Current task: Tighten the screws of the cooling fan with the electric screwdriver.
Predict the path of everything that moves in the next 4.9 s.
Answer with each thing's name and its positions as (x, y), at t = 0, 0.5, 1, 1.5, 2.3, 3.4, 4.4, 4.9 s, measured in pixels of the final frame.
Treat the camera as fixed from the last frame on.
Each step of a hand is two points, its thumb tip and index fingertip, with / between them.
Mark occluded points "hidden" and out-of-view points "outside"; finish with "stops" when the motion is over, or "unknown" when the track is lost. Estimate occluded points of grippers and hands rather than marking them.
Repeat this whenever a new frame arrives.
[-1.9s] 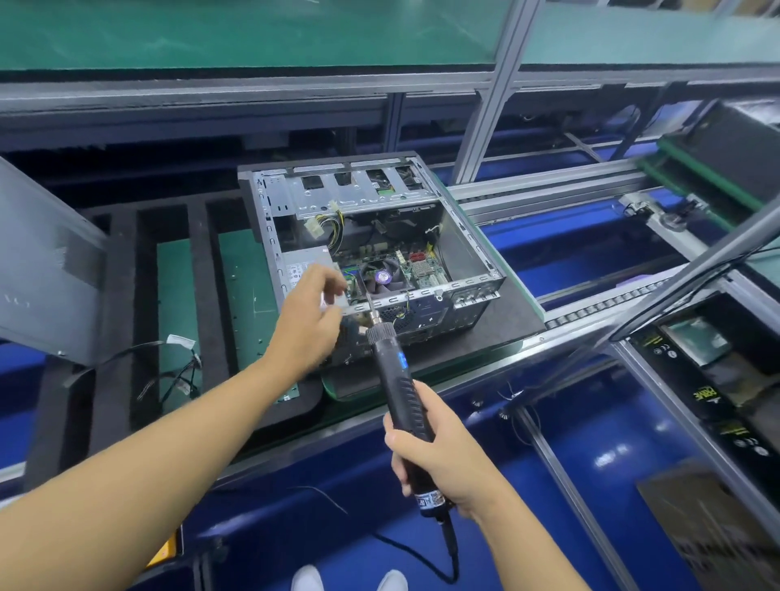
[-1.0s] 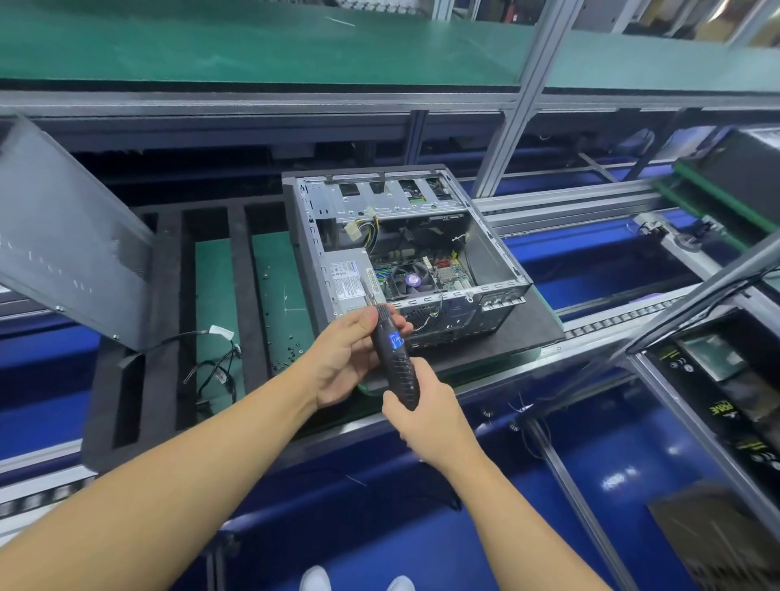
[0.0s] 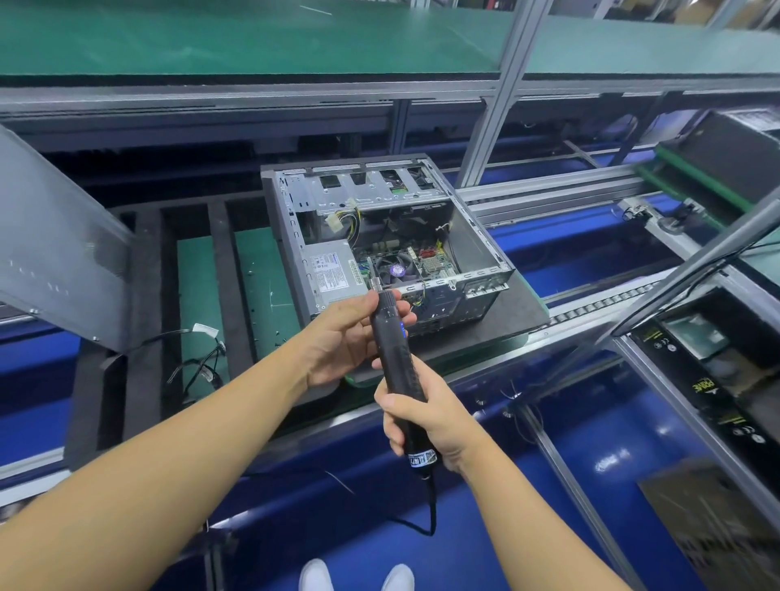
black electric screwdriver: (401, 372) (406, 374) (391, 383) (396, 386) (424, 385) (427, 393) (421, 387) (422, 385)
left hand: (383, 289)/(404, 295) (386, 290)/(410, 299) (388, 308)/(388, 324) (399, 300)/(400, 317) (428, 309)/(425, 318) (380, 308)/(380, 285) stops
right hand: (377, 398)/(373, 368) (386, 401)/(377, 376) (373, 410)/(380, 395) (377, 412)/(381, 396) (405, 413)/(383, 382) (411, 419)/(421, 409) (401, 410)/(409, 398) (400, 408)/(407, 392)

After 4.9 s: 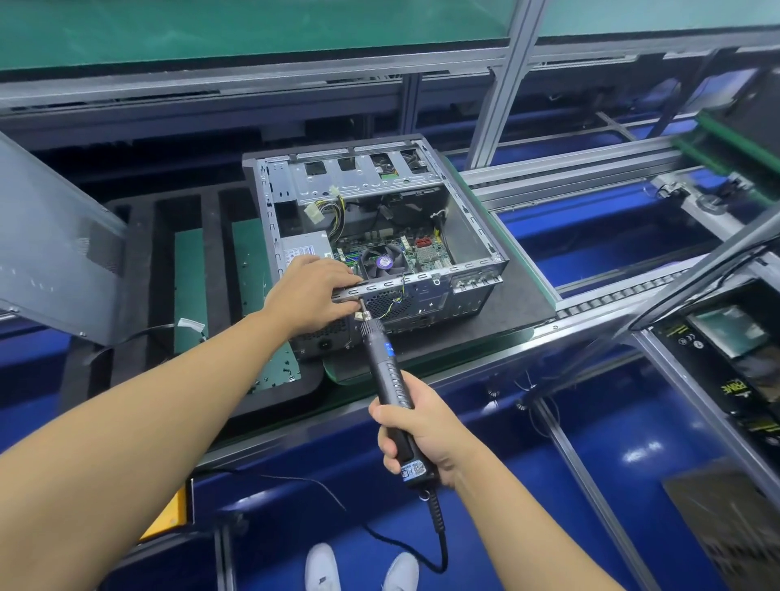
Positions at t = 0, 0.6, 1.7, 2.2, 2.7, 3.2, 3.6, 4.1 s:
black electric screwdriver: (392, 390) (422, 396) (443, 400) (399, 377) (300, 373) (279, 336) (308, 332) (315, 340)
left hand: (358, 300)/(359, 282) (365, 294)/(366, 276) (346, 294)/(365, 262) (381, 307)/(390, 313) (260, 311)/(273, 308) (235, 343)/(243, 338) (267, 344)/(277, 346) (282, 346)/(281, 347)
right hand: (367, 415)/(377, 397) (401, 421)/(405, 406) (423, 429)/(412, 386) (387, 425)/(375, 381) (290, 409)/(286, 373) (266, 365)/(272, 335) (301, 361)/(297, 332) (308, 365)/(302, 336)

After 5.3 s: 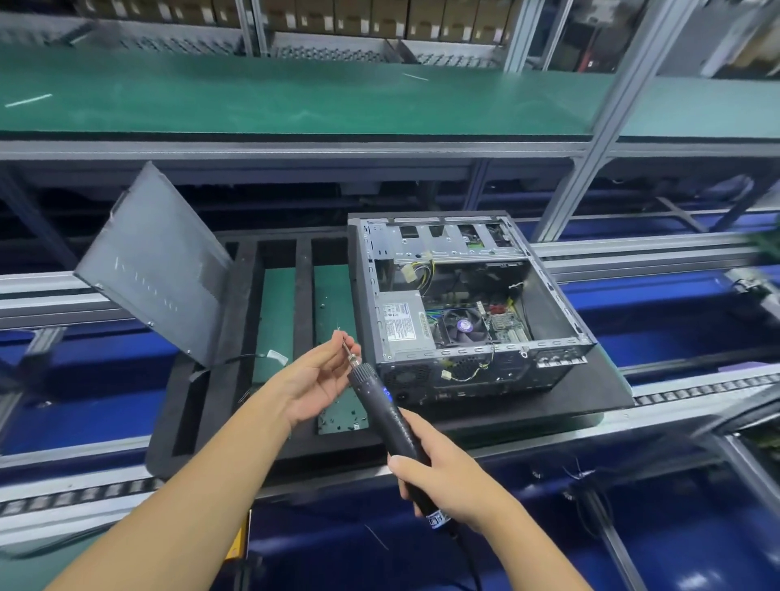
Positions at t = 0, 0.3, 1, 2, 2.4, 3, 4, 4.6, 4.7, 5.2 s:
black electric screwdriver: (395, 433) (415, 440) (530, 457) (524, 491) (515, 477) (515, 475) (513, 475) (514, 473) (516, 472) (523, 475)
small screw: (339, 330) (362, 343) (504, 346) (506, 397) (497, 388) (496, 387) hidden hidden hidden hidden
left hand: (344, 334)/(352, 338) (363, 342)/(372, 342) (507, 354)/(506, 368) (463, 370)/(444, 341) (462, 370)/(447, 344) (491, 364)/(481, 333) (488, 387)/(490, 390) (487, 387)/(487, 389) (490, 391)/(490, 392) (499, 351)/(488, 328)
right hand: (392, 462)/(383, 409) (411, 463)/(403, 413) (524, 485)/(510, 450) (516, 506)/(511, 469) (507, 492)/(506, 456) (507, 490)/(504, 455) (508, 492)/(501, 459) (508, 488)/(501, 455) (508, 488)/(500, 458) (513, 485)/(505, 466)

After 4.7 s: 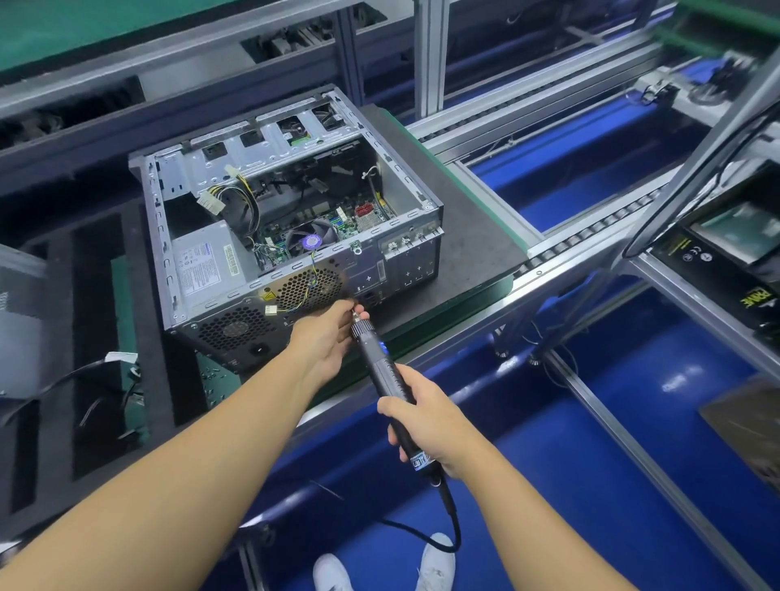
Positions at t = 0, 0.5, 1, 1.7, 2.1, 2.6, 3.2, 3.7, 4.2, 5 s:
black electric screwdriver: (390, 384) (392, 385) (394, 382) (392, 382) (395, 379) (391, 380) (317, 410) (171, 351) (172, 311) (169, 338)
left hand: (356, 304)/(358, 306) (321, 257)/(313, 233) (316, 292)/(303, 255) (316, 295)/(312, 247) (314, 296)/(320, 237) (315, 295)/(317, 237) (104, 241)/(122, 259) (191, 361)/(208, 359) (219, 378)/(235, 376) (168, 344)/(166, 335)
right hand: (381, 404)/(373, 374) (379, 402)/(372, 383) (382, 397)/(373, 366) (378, 397)/(373, 376) (384, 396)/(375, 352) (376, 397)/(374, 357) (308, 442)/(289, 370) (158, 385)/(152, 323) (161, 348)/(155, 284) (159, 376)/(148, 306)

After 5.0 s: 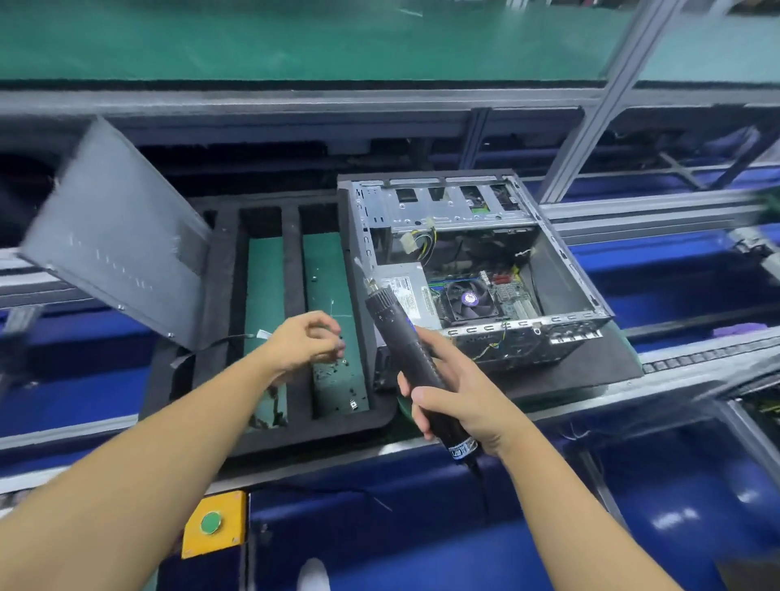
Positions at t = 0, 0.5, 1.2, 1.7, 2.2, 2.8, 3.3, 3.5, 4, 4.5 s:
black electric screwdriver: (417, 366) (435, 439) (464, 476) (483, 450) (509, 442) (514, 478) (486, 480) (478, 473) (475, 468) (472, 469)
small screw: hidden (341, 346) (355, 387) (387, 356) (459, 334) (484, 365) (460, 385) (458, 380) (454, 370) (455, 373)
left hand: (340, 349)/(339, 340) (328, 349)/(340, 341) (352, 388)/(368, 395) (390, 353)/(397, 363) (464, 326)/(467, 340) (454, 358)/(449, 317) (436, 343)/(437, 331) (431, 340)/(438, 332) (441, 346)/(445, 330) (440, 349)/(448, 332)
right hand: (409, 396)/(398, 332) (430, 470)/(406, 402) (464, 507)/(428, 432) (479, 481)/(452, 401) (493, 470)/(490, 390) (494, 496)/(501, 428) (467, 497)/(480, 432) (460, 488)/(474, 427) (455, 482)/(475, 423) (454, 484)/(474, 424)

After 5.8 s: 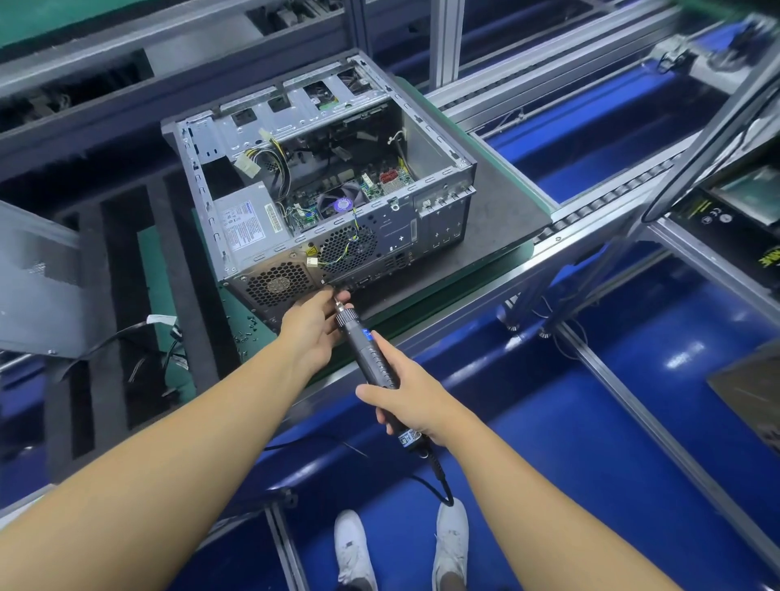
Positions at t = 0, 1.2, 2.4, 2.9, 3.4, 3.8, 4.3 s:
left hand: (333, 291)/(335, 291) (332, 283)/(334, 283) (330, 308)/(341, 306) (341, 297)/(352, 294) (339, 292)/(351, 289) (340, 298)/(345, 297) (338, 293)/(348, 296)

